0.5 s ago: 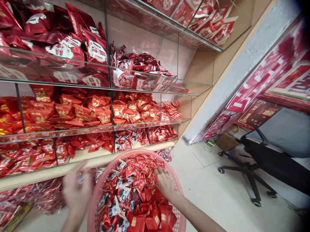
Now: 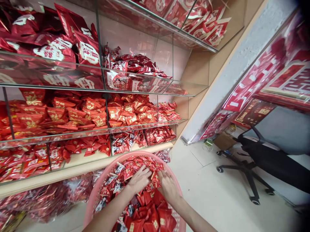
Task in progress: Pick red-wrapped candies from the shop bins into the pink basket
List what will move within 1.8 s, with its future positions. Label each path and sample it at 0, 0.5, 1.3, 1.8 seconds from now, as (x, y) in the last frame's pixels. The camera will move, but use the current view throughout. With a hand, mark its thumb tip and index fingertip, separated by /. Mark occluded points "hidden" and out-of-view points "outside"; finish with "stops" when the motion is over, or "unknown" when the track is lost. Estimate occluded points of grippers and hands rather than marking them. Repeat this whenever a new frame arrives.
handful of small red-wrapped candies: (154, 177) (148, 174) (148, 177) (155, 193)
left hand: (148, 180)/(146, 182) (144, 174)/(145, 173) (146, 174)/(148, 173) (156, 189)/(155, 177)
right hand: (162, 185)/(157, 173) (157, 180)/(151, 168) (156, 172)/(155, 167) (156, 181)/(154, 177)

